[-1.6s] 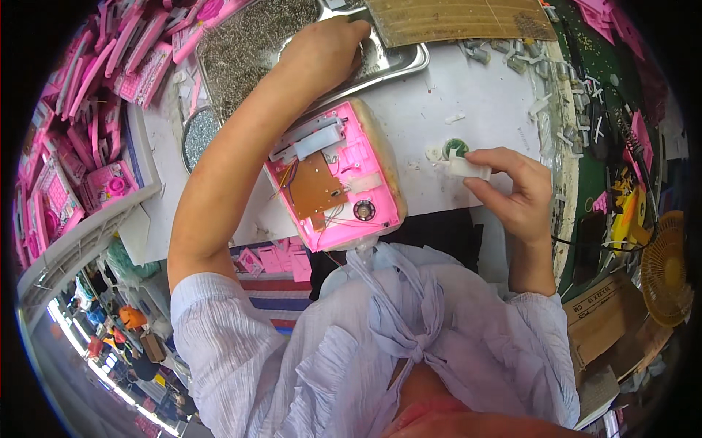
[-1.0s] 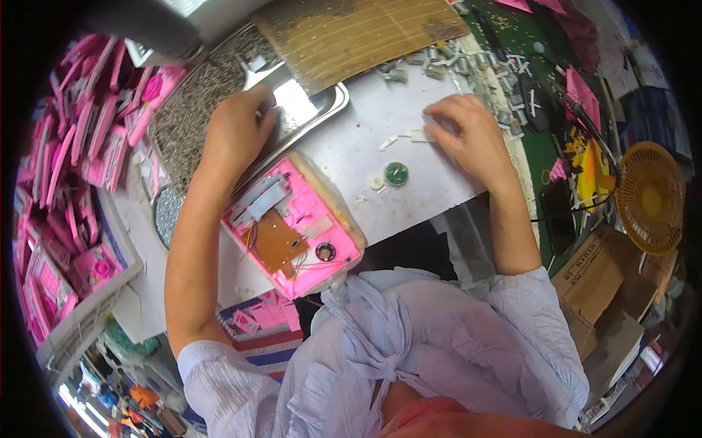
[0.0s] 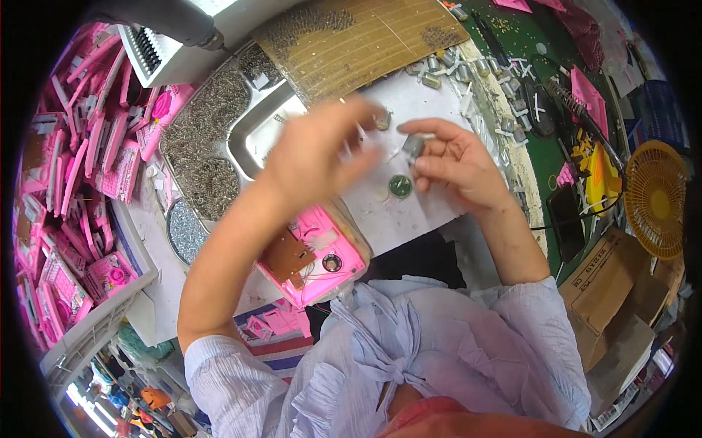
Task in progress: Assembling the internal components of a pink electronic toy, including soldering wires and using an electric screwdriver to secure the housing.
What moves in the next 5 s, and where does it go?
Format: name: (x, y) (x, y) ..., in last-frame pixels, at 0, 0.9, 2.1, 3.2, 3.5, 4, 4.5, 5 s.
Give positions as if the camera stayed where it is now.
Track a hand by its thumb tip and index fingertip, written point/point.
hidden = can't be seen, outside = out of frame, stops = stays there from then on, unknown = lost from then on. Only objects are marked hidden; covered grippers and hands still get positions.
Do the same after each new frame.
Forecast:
pink toy housing with circuit board: (307, 246) (307, 246) (307, 246) (307, 246) (297, 235) (302, 237) stops
small metal motor: (412, 146) (412, 176) (349, 261) (344, 262) (353, 208) (315, 212) (312, 214) hidden
left hand: (369, 131)/(369, 109) (351, 102)/(347, 88) (341, 274)/(326, 264) (331, 270)/(318, 266) (334, 248)/(321, 228) (296, 271)/(271, 254) (287, 264)/(281, 266) (276, 262)/(269, 264)
right hand: (417, 162)/(395, 130) (419, 188)/(403, 168) (352, 266)/(329, 222) (362, 268)/(343, 266) (365, 215)/(351, 205) (329, 212)/(314, 202) (326, 208)/(313, 200) (285, 239)/(268, 239)

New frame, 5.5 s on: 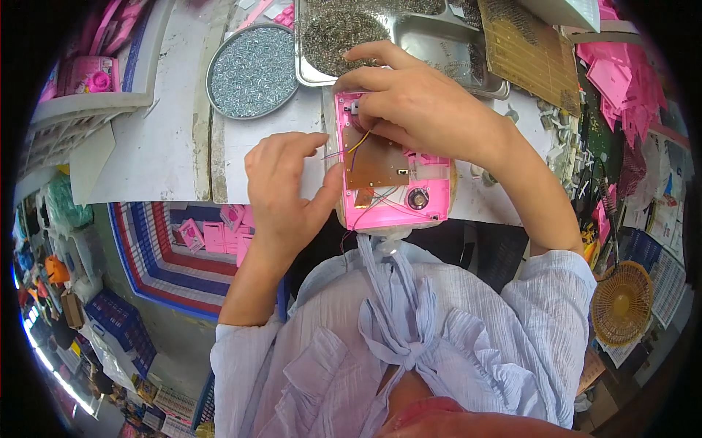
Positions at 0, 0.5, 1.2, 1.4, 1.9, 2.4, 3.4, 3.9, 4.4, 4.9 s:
black soldering iron: (612, 210) (612, 210) (612, 210) (612, 210) (612, 210) (612, 210) (605, 243) (529, 219) (512, 209) (509, 206)
left hand: (329, 166)/(324, 143) (346, 170)/(342, 164) (327, 156)/(322, 148) (368, 161)/(372, 135) (395, 140)/(398, 135) (402, 145)/(404, 141) (401, 141)/(396, 135) (413, 152)/(411, 148) stops
right hand: (375, 124)/(367, 114) (378, 130)/(364, 120) (396, 143)/(396, 133) (404, 149)/(406, 139) (417, 148)/(424, 137) (423, 149)/(429, 137) (613, 245)/(608, 243) (513, 218)/(530, 209) (477, 211)/(496, 199) (473, 208)/(493, 196)

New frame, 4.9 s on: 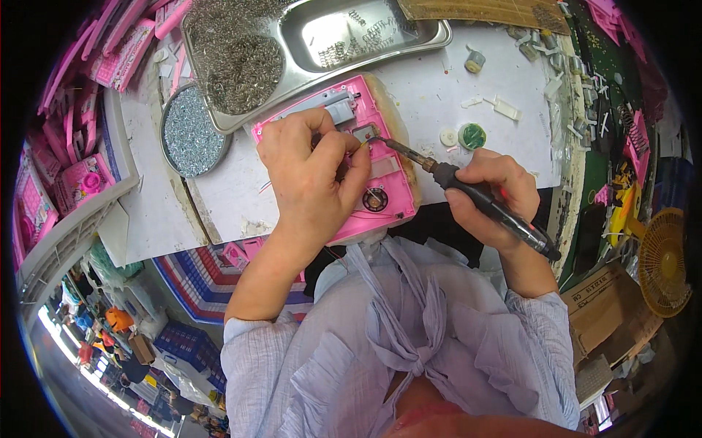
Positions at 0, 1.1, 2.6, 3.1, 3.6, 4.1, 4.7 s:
black soldering iron: (469, 191) (482, 183) (477, 196) (482, 199) (487, 204) (458, 175) (316, 128)
left hand: (358, 151)/(351, 151) (350, 142)/(355, 130) (359, 140)/(358, 136) (357, 139)/(359, 133) (335, 148)/(323, 134) (298, 155)/(291, 148) (325, 144)/(324, 134)
right hand: (442, 193)/(461, 174) (453, 184)/(473, 162) (447, 185)/(467, 175) (453, 187)/(473, 176) (455, 188)/(475, 177) (436, 175)/(457, 133) (324, 133)/(300, 76)

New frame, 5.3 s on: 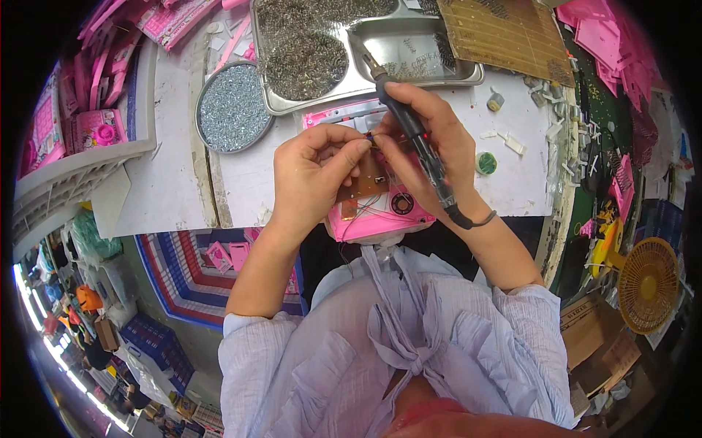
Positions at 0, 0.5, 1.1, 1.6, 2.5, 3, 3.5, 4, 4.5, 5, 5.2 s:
black soldering iron: (408, 123) (451, 161) (449, 198) (446, 199) (452, 183) (458, 182) (484, 189) (498, 186) (431, 150) (503, 220) (488, 225)
left hand: (362, 145)/(362, 142) (361, 147)/(352, 145) (361, 145)/(353, 144) (361, 144)/(353, 144) (359, 142)/(351, 142) (363, 144)/(353, 144) (362, 144)/(350, 143) (393, 193)/(404, 182) (392, 174)/(388, 168) (388, 195)/(392, 185) (386, 195)/(391, 185)
right hand: (382, 138)/(386, 93) (415, 167)/(434, 133) (428, 191)/(430, 178) (424, 190)/(424, 178) (430, 178)/(430, 165) (433, 183)/(439, 163) (460, 188)/(473, 166) (478, 188)/(490, 163) (409, 165)/(410, 121) (485, 223)/(486, 202) (469, 230)/(468, 213)

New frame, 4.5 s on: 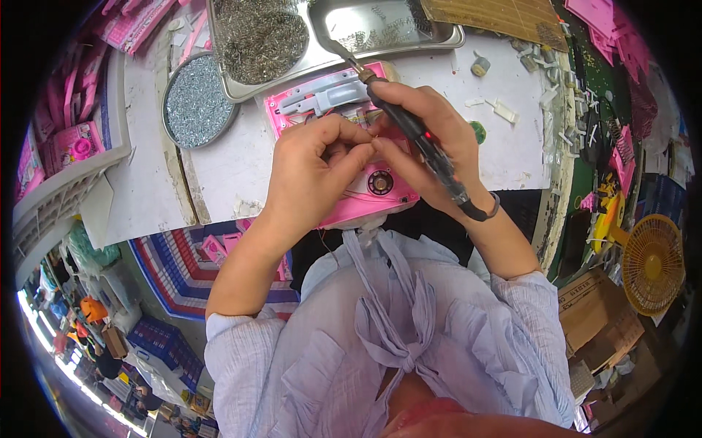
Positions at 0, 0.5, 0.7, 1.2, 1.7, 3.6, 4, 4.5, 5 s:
black soldering iron: (406, 120) (497, 197) (480, 203) (468, 201) (488, 201) (563, 203) (634, 191) (624, 171) (624, 171)
left hand: (368, 151)/(363, 144) (366, 174)/(369, 163) (364, 174)/(368, 163) (367, 172)/(368, 163) (368, 173)/(367, 165) (350, 183)/(358, 167) (334, 183)/(349, 164) (328, 182)/(337, 162) (324, 176)/(336, 158)
right hand: (385, 140)/(379, 90) (475, 200)/(475, 177) (458, 208)/(455, 189) (445, 205)/(442, 190) (464, 205)/(465, 186) (557, 200)/(568, 179) (634, 174)/(636, 173) (609, 265)/(617, 255) (555, 244)/(584, 228)

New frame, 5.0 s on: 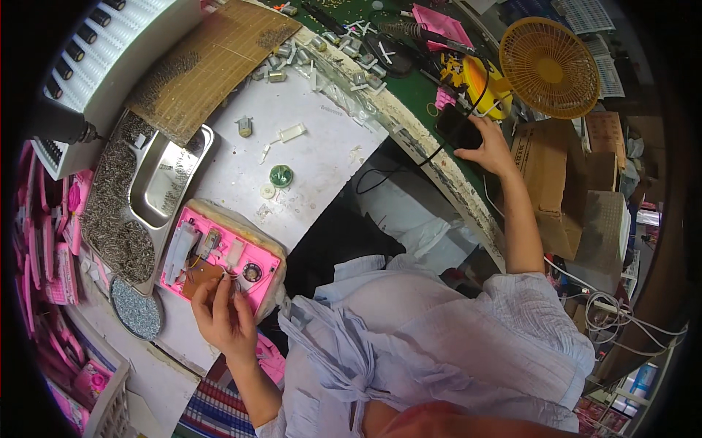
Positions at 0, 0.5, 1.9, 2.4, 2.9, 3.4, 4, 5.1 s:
left hand: (232, 293)/(225, 278) (233, 290)/(225, 275) (218, 317)/(210, 304) (223, 315)/(216, 303) (241, 300)/(229, 288) (255, 290)/(238, 271) (230, 266)/(210, 253) (234, 258)/(214, 243)
right hand: (459, 153)/(470, 115) (469, 164)/(470, 117) (296, 243)/(291, 237) (290, 254)/(284, 247) (277, 259)/(266, 256) (278, 227)/(269, 222) (219, 230)/(225, 215) (229, 223)/(236, 210)

